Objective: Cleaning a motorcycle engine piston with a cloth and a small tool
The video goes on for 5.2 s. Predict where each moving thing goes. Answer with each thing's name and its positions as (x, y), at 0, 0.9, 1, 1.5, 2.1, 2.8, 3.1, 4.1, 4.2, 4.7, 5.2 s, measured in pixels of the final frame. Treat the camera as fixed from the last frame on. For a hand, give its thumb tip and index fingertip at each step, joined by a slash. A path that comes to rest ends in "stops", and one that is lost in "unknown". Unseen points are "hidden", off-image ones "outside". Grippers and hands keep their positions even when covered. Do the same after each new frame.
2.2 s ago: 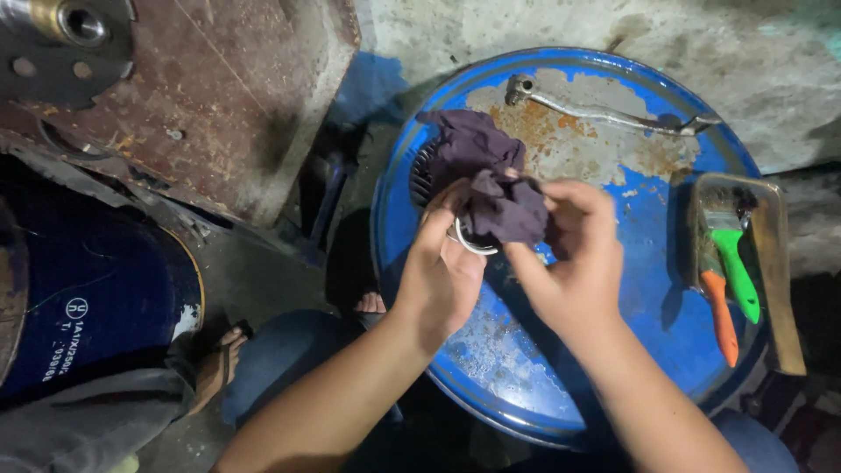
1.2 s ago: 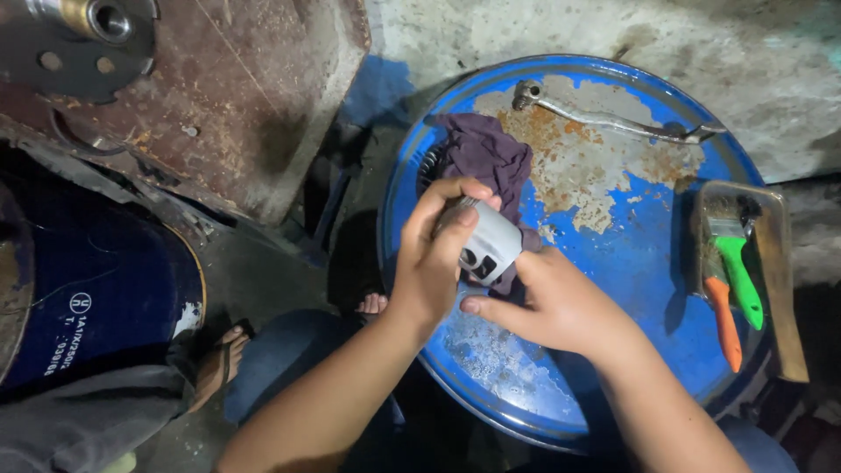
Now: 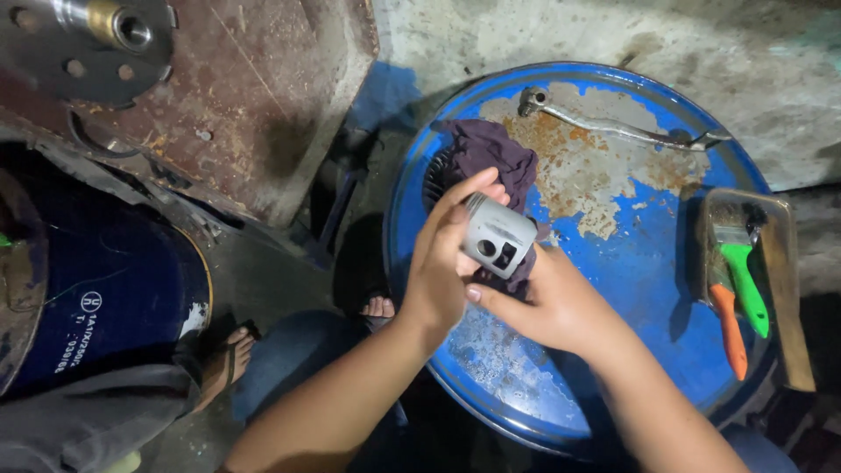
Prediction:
silver engine piston: (498, 236) (505, 237) (510, 234) (507, 224) (460, 223) (479, 239) (493, 247) (483, 233) (485, 237) (446, 209) (463, 212)
left hand: (463, 210)/(489, 176) (474, 196)/(492, 173) (482, 196)/(494, 166) (472, 192)/(493, 168) (448, 176)/(465, 185) (470, 186)/(478, 198) (501, 198)/(493, 194) (482, 179)/(487, 188) (486, 182)/(489, 188) (425, 163)/(459, 176) (450, 165)/(468, 180)
right hand: (476, 292)/(475, 249) (492, 287)/(472, 229) (514, 274)/(481, 218) (549, 263)/(496, 197) (480, 252)/(514, 222) (481, 280)/(490, 248) (486, 271)/(487, 236) (468, 287)/(458, 216) (472, 303)/(451, 226) (466, 286)/(464, 232) (495, 249)/(482, 244)

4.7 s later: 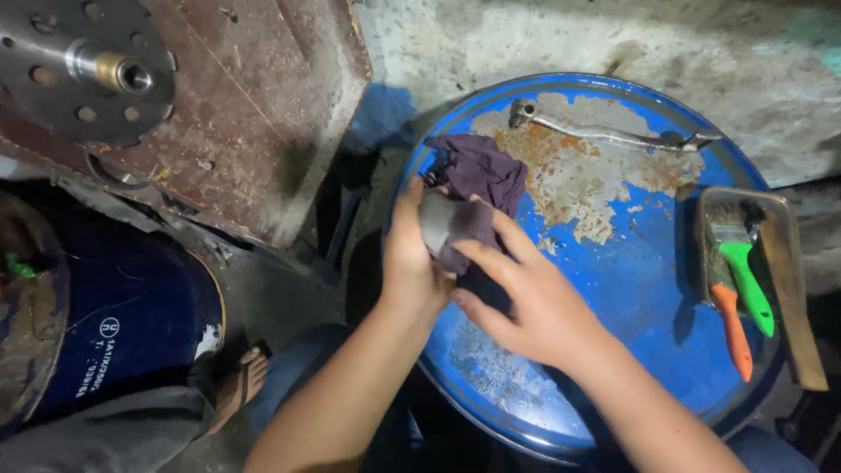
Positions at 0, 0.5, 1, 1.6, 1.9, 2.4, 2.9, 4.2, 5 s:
silver engine piston: (439, 223) (457, 225) (472, 235) (499, 238) (490, 237) (487, 250) (478, 245) (475, 242) (478, 249)
purple cloth: (480, 194) (483, 194) (485, 185) (482, 177) (481, 176) (488, 187) (485, 191) stops
left hand: (416, 181)/(449, 191) (441, 181)/(460, 195) (450, 183)/(460, 200) (472, 195)/(489, 210) (456, 192)/(473, 206) (461, 189)/(473, 217) (439, 189)/(461, 211) (444, 186)/(472, 206) (461, 193)/(468, 214)
right hand: (459, 298)/(454, 245) (484, 260)/(472, 256) (476, 275)/(483, 259) (482, 273)/(497, 253) (478, 271)/(478, 244) (481, 299)/(478, 253) (474, 303)/(469, 271) (468, 305)/(478, 276) (469, 301)/(467, 261)

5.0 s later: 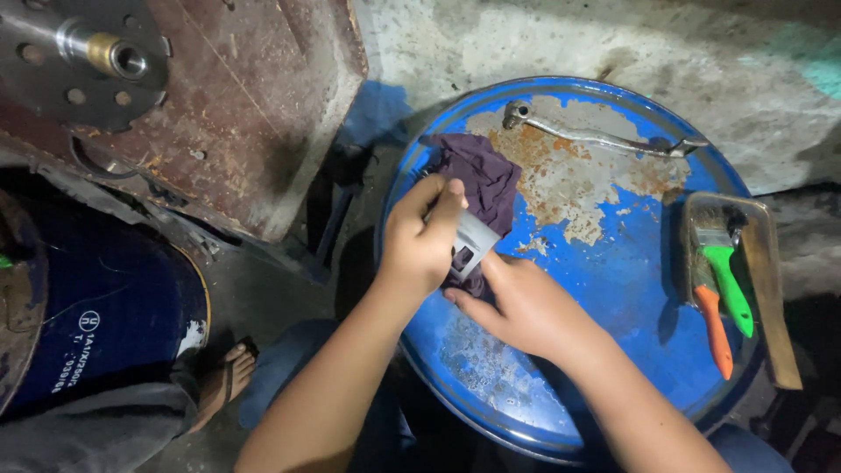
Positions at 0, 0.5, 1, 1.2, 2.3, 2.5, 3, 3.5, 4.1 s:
silver engine piston: (470, 243) (472, 242) (476, 250) (474, 245) (477, 235) (406, 186) (455, 218) (485, 240) (475, 231)
left hand: (455, 187)/(462, 208) (457, 185)/(467, 206) (457, 193)/(468, 214) (451, 191)/(465, 209) (449, 190)/(461, 197) (373, 150)/(390, 156) (440, 176)/(460, 192) (462, 194)/(468, 207) (444, 179)/(455, 190)
right hand: (460, 294)/(459, 255) (462, 301)/(453, 226) (470, 307)/(452, 249) (466, 312)/(452, 236) (462, 301)/(476, 217) (478, 285)/(497, 241) (498, 257)/(482, 238) (497, 285)/(493, 253) (475, 260)/(485, 254)

